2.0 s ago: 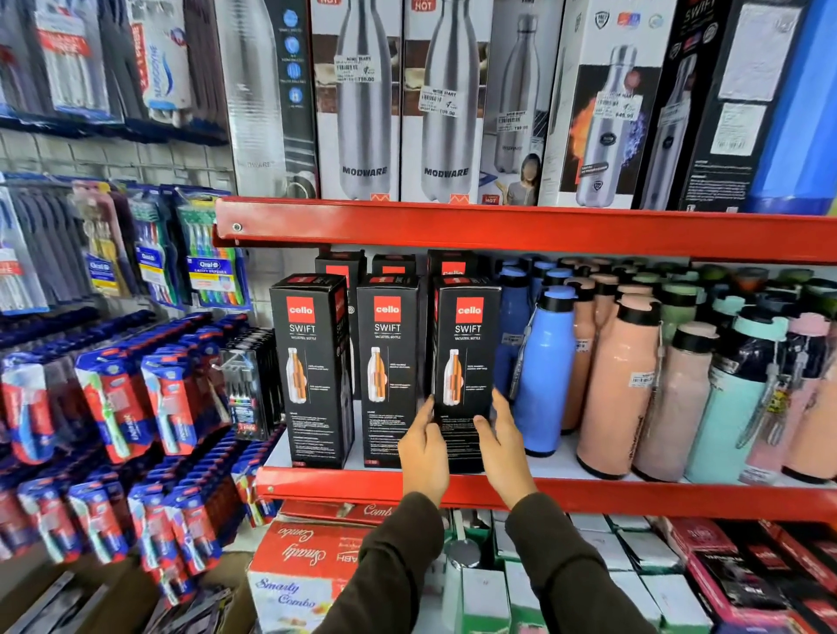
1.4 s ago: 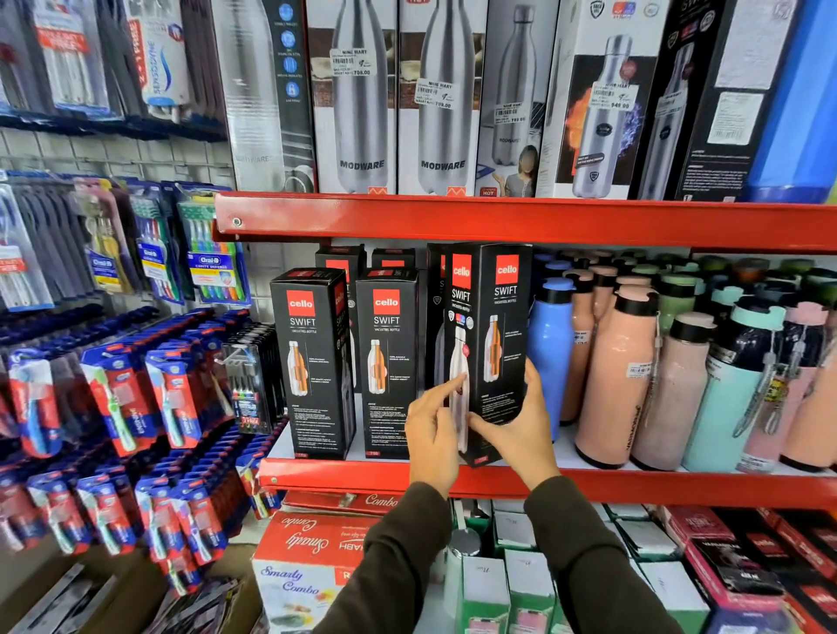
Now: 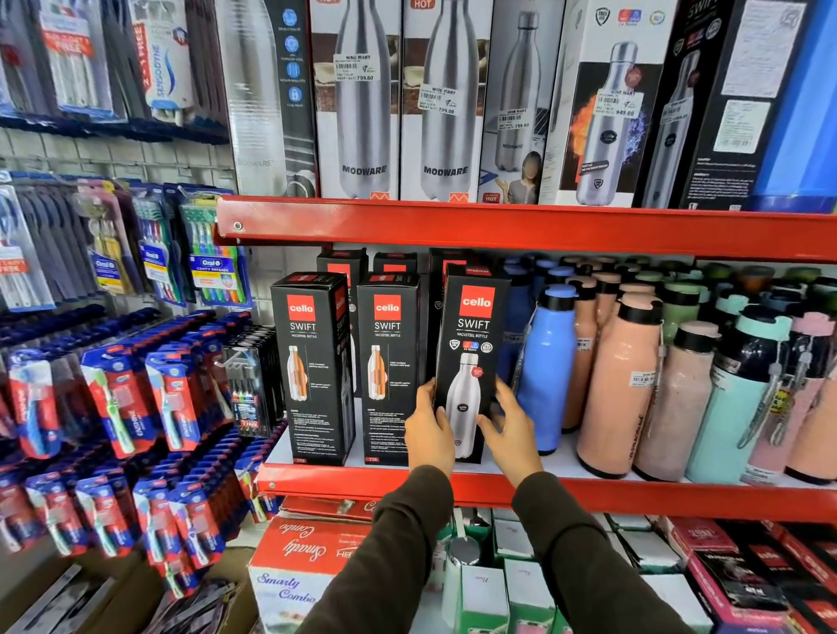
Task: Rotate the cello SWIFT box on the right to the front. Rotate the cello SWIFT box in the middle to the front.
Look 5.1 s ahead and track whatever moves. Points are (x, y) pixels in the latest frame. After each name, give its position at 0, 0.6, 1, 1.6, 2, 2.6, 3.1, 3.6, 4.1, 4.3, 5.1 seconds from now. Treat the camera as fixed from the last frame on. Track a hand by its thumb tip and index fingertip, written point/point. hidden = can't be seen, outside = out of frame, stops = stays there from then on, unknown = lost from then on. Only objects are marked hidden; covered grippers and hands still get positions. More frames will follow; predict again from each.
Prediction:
black cello SWIFT box: (388, 370) (388, 370) (388, 370) (388, 370) (385, 368) (375, 358) (384, 387) (383, 402) (366, 378) (375, 368) (390, 370)
left hand: (439, 409)/(433, 381) (433, 417)/(424, 390) (434, 419)/(430, 393) (369, 414)/(357, 391) (368, 416)/(359, 397) (359, 411)/(351, 390) (354, 437)/(357, 419) (353, 448)/(352, 420) (348, 424)/(343, 392) (352, 416)/(345, 383) (367, 415)/(358, 390)
right hand: (482, 421)/(490, 377) (476, 426)/(483, 382) (477, 425)/(490, 392) (411, 426)/(416, 400) (409, 429)/(417, 398) (398, 426)/(413, 391) (364, 485)/(430, 408) (388, 484)/(431, 416) (389, 433)/(406, 385) (393, 426)/(411, 380) (404, 437)/(417, 389)

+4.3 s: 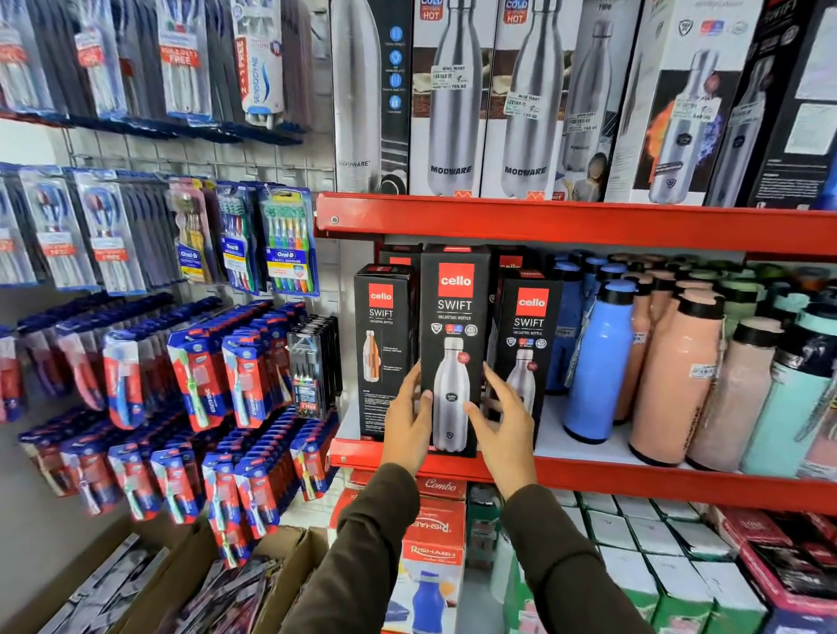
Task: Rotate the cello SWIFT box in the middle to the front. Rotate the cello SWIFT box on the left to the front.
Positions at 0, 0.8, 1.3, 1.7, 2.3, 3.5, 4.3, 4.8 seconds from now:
left hand: (430, 394)/(421, 365) (435, 397)/(424, 374) (439, 399)/(424, 373) (379, 392)/(383, 370) (362, 382)/(359, 364) (342, 394)/(343, 380) (352, 364)/(352, 348) (355, 378)/(362, 361)
right hand: (468, 405)/(485, 364) (470, 418)/(481, 375) (468, 416)/(481, 376) (454, 413)/(447, 381) (391, 406)/(414, 372) (374, 425)/(417, 364) (399, 397)/(405, 348) (397, 409)/(409, 357)

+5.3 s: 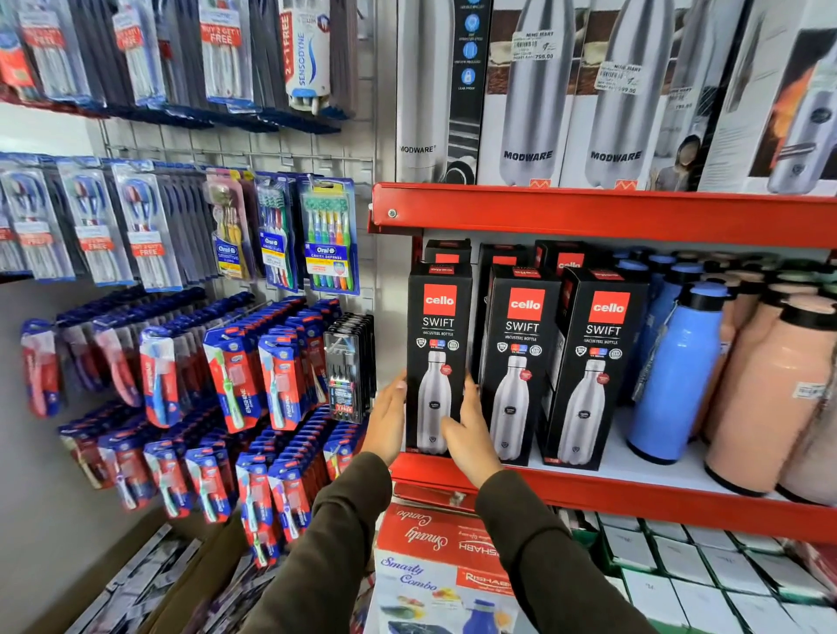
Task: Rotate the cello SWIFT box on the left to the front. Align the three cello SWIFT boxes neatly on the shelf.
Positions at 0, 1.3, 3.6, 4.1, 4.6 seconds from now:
black cello SWIFT box: (592, 369) (592, 369) (604, 371) (602, 376) (623, 380)
left hand: (404, 382)/(415, 368) (393, 397)/(395, 376) (600, 408)/(578, 389) unknown
right hand: (447, 425)/(464, 373) (519, 410)/(526, 379) (637, 399)/(618, 389) (646, 416)/(627, 398) (696, 415)/(677, 394)

